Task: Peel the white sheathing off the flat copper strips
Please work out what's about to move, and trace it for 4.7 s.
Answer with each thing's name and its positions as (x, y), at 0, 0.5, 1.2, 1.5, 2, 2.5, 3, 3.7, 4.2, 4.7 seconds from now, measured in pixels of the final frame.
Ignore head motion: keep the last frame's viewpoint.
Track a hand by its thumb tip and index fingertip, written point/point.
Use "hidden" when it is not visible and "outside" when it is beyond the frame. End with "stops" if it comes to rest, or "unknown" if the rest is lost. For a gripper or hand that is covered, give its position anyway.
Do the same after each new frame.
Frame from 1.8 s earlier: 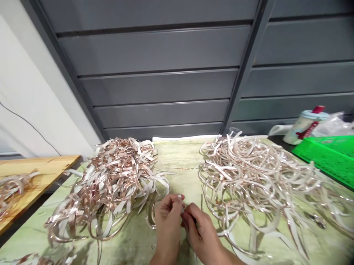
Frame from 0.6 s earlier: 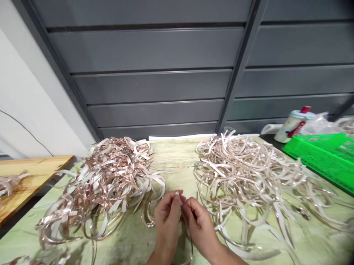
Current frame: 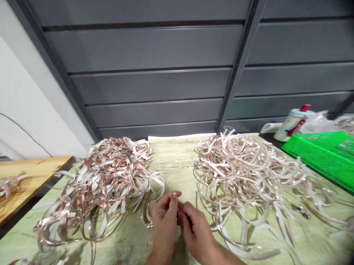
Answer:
white-sheathed flat copper strip: (179, 208) (179, 207) (186, 204) (187, 206) (185, 221) (192, 204) (176, 199) (173, 198) (175, 199) (167, 186)
left hand: (177, 193)/(180, 194) (176, 193)/(181, 193) (187, 201)/(189, 200) (187, 206)/(194, 208) (189, 203)/(191, 203) (190, 205)/(192, 202) (177, 198)/(181, 209) (169, 194)/(171, 201) (172, 195)/(174, 201) (162, 188)/(165, 187)
right hand: (181, 212)/(183, 224) (180, 211)/(184, 222) (193, 200)/(186, 198) (194, 201)/(190, 205) (199, 188)/(199, 196) (194, 194)/(200, 207) (173, 190)/(179, 204) (177, 188)/(183, 201) (178, 187)/(183, 202) (184, 182)/(186, 191)

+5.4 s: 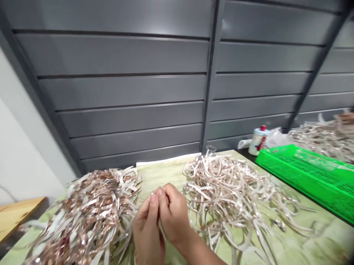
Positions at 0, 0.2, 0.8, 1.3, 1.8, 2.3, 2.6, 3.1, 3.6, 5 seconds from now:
white-sheathed flat copper strip: (158, 195) (155, 194) (159, 190) (152, 188) (155, 188) (161, 198) (161, 200) (148, 203) (151, 198) (153, 193)
left hand: (157, 197)/(159, 193) (154, 193)/(155, 194) (153, 186)/(156, 187) (145, 184)/(150, 186) (148, 188)/(152, 186) (159, 196)/(167, 197) (158, 197)/(164, 196) (139, 194)/(143, 196) (147, 194)/(153, 195) (144, 197)/(148, 192)
right hand: (161, 192)/(164, 206) (160, 189)/(162, 202) (164, 174)/(169, 186) (170, 174)/(166, 185) (162, 190)/(165, 197) (164, 187)/(165, 200) (169, 183)/(171, 195) (170, 206)/(169, 199) (160, 198)/(164, 204) (164, 194)/(167, 200)

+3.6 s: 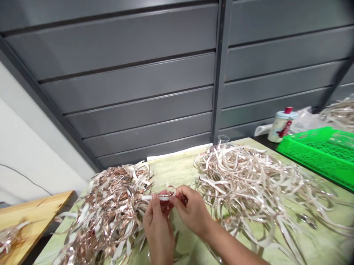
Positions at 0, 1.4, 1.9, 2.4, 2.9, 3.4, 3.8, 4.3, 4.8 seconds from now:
white-sheathed flat copper strip: (163, 197) (164, 192) (171, 199) (174, 200) (168, 203) (170, 199) (174, 202) (175, 203) (163, 198)
left hand: (158, 194)/(165, 194) (156, 196)/(159, 190) (167, 199)/(169, 196) (163, 198)/(167, 193) (164, 199)/(165, 196) (173, 200)/(174, 195) (169, 201)/(171, 198) (172, 203)/(172, 202) (168, 196)/(173, 198)
right hand: (173, 197)/(177, 204) (176, 193)/(180, 198) (175, 192)/(179, 204) (185, 190)/(189, 197) (189, 194)/(188, 190) (174, 196)/(179, 208) (182, 192)/(187, 205) (182, 191)/(184, 205) (180, 198)/(182, 200)

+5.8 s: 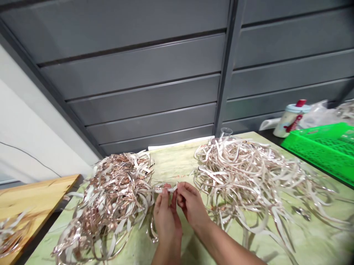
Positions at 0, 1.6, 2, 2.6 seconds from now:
white-sheathed flat copper strip: (169, 189) (168, 186) (153, 202) (168, 197)
left hand: (167, 189)/(167, 188) (177, 192)/(178, 192) (162, 205)/(165, 204) (176, 213)/(181, 210)

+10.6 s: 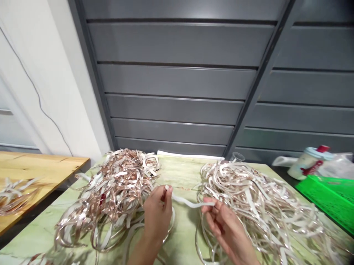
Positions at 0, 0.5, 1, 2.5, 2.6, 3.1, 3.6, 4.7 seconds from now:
white-sheathed flat copper strip: (191, 204) (204, 210) (204, 237) (185, 248) (186, 249) (183, 259) (184, 264) (186, 258)
left hand: (169, 189)/(171, 196) (198, 227)/(192, 236) (190, 214)/(194, 214) (189, 205)/(186, 217) (189, 206)/(186, 216) (187, 211)/(185, 216) (186, 213)/(186, 214) (187, 213)/(189, 215)
right hand: (214, 204)/(204, 201) (211, 194)/(204, 191) (205, 198)/(200, 202) (186, 224)/(189, 237) (186, 225)/(189, 240) (184, 228)/(186, 242) (183, 230)/(185, 239) (187, 228)/(190, 242)

